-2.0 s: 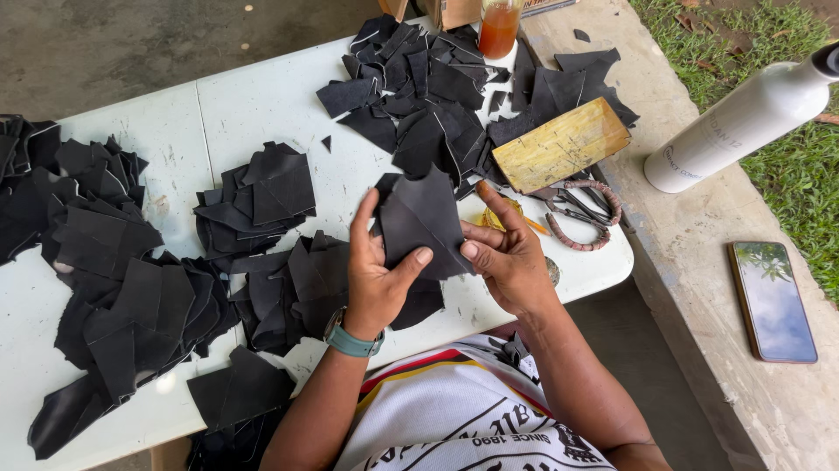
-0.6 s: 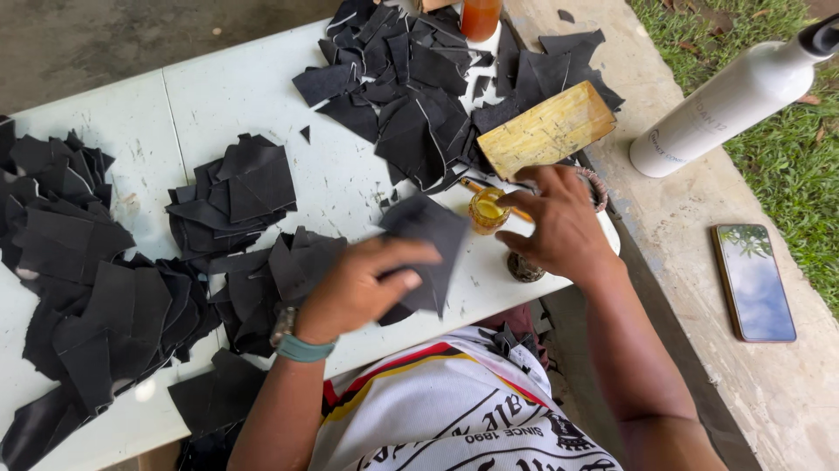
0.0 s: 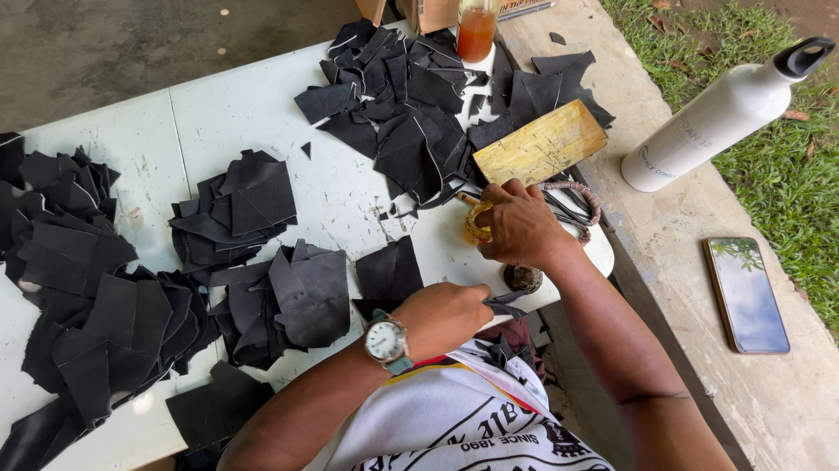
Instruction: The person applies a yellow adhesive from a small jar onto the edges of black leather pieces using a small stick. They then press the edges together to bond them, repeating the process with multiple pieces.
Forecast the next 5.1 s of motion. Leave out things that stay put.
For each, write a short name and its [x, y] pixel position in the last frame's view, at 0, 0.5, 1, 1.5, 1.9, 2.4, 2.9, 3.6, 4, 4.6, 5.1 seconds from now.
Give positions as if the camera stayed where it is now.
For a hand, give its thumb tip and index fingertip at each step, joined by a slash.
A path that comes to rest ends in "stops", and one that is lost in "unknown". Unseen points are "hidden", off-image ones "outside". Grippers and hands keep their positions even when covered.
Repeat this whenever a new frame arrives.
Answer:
black leather pieces with straight edge: [502, 310] [410, 241] [428, 254] [421, 248] [416, 248] [407, 255] [413, 250] [423, 242] [420, 232] [417, 222] [414, 224]
left hand: [469, 322]/[471, 325] [398, 261]/[400, 221] [420, 275]/[423, 234] [413, 264]/[415, 221] [406, 269]/[409, 224] [396, 270]/[398, 229] [401, 265]/[405, 226] [417, 268]/[418, 219] [412, 259]/[411, 211] [411, 252]/[409, 204] [407, 254]/[405, 206]
right hand: [484, 250]/[490, 228] [513, 260]/[503, 230] [483, 268]/[463, 213] [477, 320]/[449, 279] [471, 283]/[464, 230] [483, 245]/[487, 233] [492, 247]/[489, 221] [495, 281]/[470, 207] [480, 291]/[450, 234] [471, 299]/[441, 275] [469, 344]/[445, 314]

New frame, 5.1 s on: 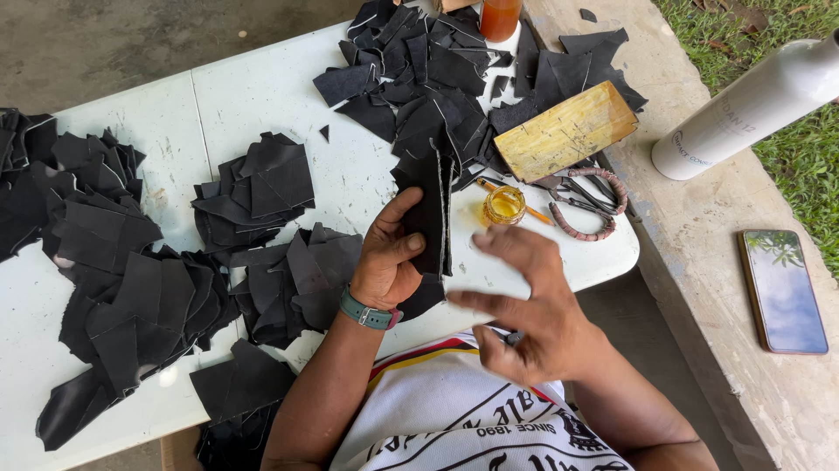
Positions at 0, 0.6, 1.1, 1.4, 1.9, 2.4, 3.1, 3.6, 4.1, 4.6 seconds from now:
black leather pieces with straight edge: [427, 212] [429, 238] [428, 237] [435, 240] [432, 220] [425, 217] [430, 246] [424, 234] [413, 221] [299, 198]
left hand: [420, 241]/[419, 193] [418, 256]/[422, 207] [412, 257]/[422, 209] [417, 259]/[424, 209] [419, 243]/[422, 196] [415, 239]/[415, 190] [415, 257]/[422, 209] [411, 252]/[414, 207] [400, 242]/[400, 199] [301, 226]/[284, 182]
right hand: [479, 331]/[455, 300] [469, 281]/[457, 220] [461, 268]/[454, 212] [469, 260]/[458, 209] [470, 323]/[446, 271] [461, 311]/[445, 253] [466, 261]/[457, 205] [453, 312]/[430, 260] [474, 353]/[448, 301] [523, 291]/[536, 225]

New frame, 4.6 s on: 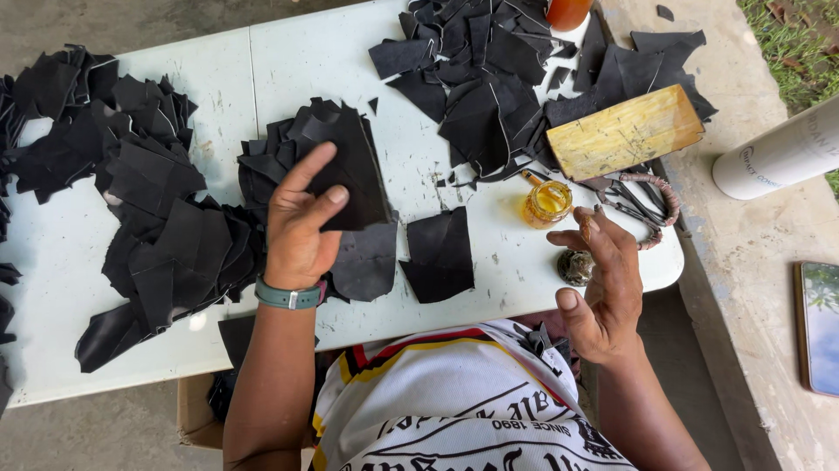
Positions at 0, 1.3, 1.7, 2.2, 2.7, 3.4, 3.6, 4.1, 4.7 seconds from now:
black leather pieces with curved edge: [476, 128] [476, 128] [475, 121] [467, 145] [462, 173] [464, 183] [460, 187] [451, 190] [473, 176]
left hand: [345, 196]/[333, 150] [491, 213]/[474, 160] [485, 165]/[439, 115] [461, 162]/[456, 131] [455, 202]/[461, 171] [451, 193]/[451, 167] [449, 196]/[448, 172] [425, 191]/[434, 165] [444, 186]/[423, 180]
right hand: [565, 291]/[590, 225] [575, 174]/[613, 112] [485, 132]/[504, 45] [492, 159]/[542, 69] [503, 191]/[558, 127] [511, 191]/[561, 142] [508, 192]/[559, 139] [499, 208]/[537, 154] [516, 192]/[592, 138]

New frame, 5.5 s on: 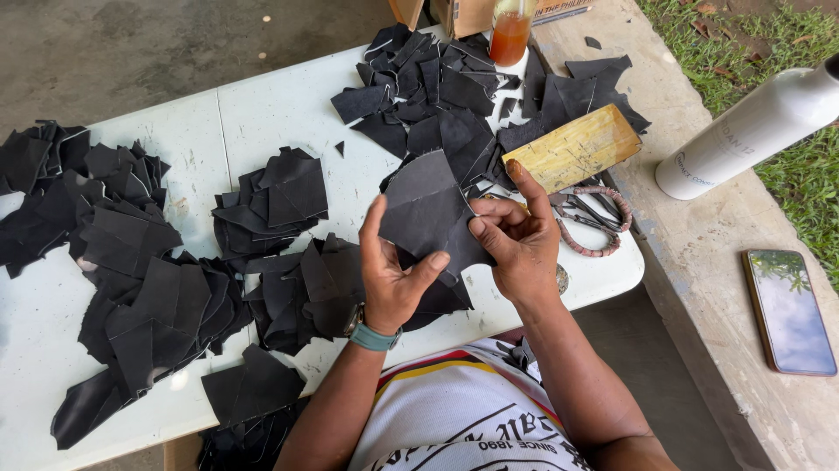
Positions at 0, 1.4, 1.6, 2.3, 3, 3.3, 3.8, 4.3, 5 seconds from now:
black leather pieces with curved edge: [429, 212] [428, 251] [438, 257] [433, 250] [423, 237] [422, 228] [411, 220] [397, 209] [424, 252]
left hand: [433, 249]/[386, 194] [431, 256]/[428, 215] [443, 261]/[442, 217] [439, 254]/[437, 211] [430, 245]/[425, 203] [430, 233]/[418, 195] [421, 221]/[402, 185] [404, 212]/[380, 178] [430, 254]/[425, 215]
right hand: [476, 225]/[511, 169] [551, 261]/[538, 226] [529, 267]/[498, 221] [507, 269]/[476, 237] [494, 272]/[462, 236] [494, 276]/[463, 245] [493, 274]/[457, 244] [496, 279]/[456, 258] [504, 231]/[461, 192]

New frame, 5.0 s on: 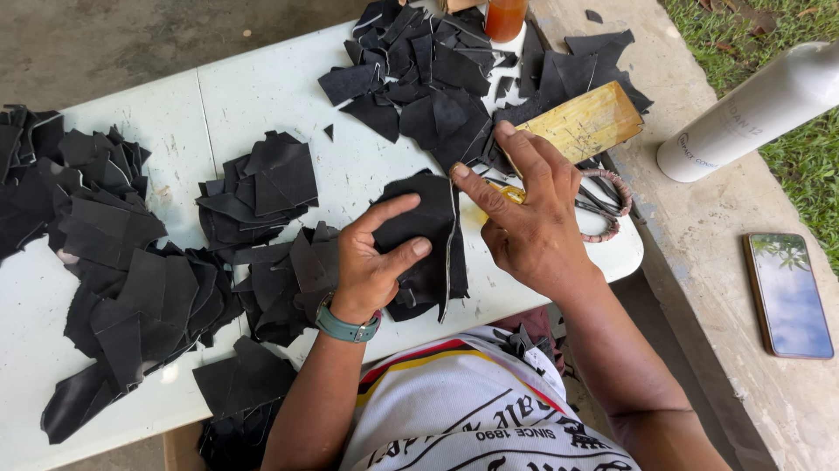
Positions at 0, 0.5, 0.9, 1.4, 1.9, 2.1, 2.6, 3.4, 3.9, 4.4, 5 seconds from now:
black leather pieces with curved edge: [418, 239] [407, 218] [396, 197] [385, 193] [395, 200] [396, 201] [396, 201] [415, 232] [397, 240] [417, 247] [421, 250]
left hand: [424, 241]/[418, 201] [417, 215]/[399, 176] [403, 200]/[378, 165] [394, 196]/[368, 162] [405, 205]/[381, 171] [405, 203]/[381, 170] [406, 203]/[383, 169] [422, 237]/[412, 194] [397, 247]/[388, 201] [411, 246]/[406, 204] [414, 250]/[414, 207]
right hand: [500, 216]/[455, 177] [492, 274]/[450, 245] [488, 257]/[448, 229] [491, 263]/[457, 249] [492, 253]/[454, 231] [492, 249]/[455, 226] [484, 250]/[443, 223] [480, 247]/[442, 225] [513, 225]/[505, 196] [509, 233]/[498, 198] [479, 268]/[456, 226]

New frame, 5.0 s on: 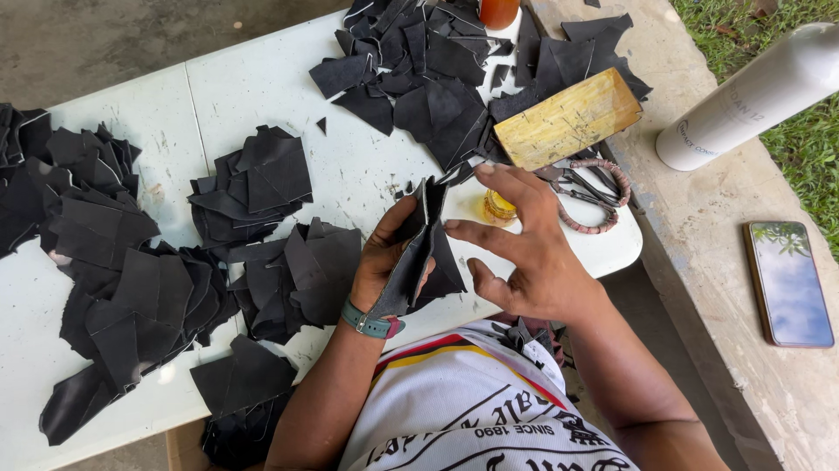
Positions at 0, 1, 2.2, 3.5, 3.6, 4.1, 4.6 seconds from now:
black leather pieces with curved edge: [418, 245] [416, 245] [427, 241] [419, 219] [421, 216] [425, 228] [417, 230]
left hand: [412, 245]/[411, 201] [406, 243]/[407, 202] [422, 242]/[421, 198] [410, 219]/[406, 174] [413, 219]/[409, 172] [417, 232]/[414, 182] [411, 233]/[406, 183]
right hand: [477, 264]/[453, 222] [503, 230]/[499, 216] [492, 287]/[463, 236] [476, 301]/[443, 293] [476, 288]/[445, 266] [477, 274]/[441, 254] [473, 269]/[439, 240]

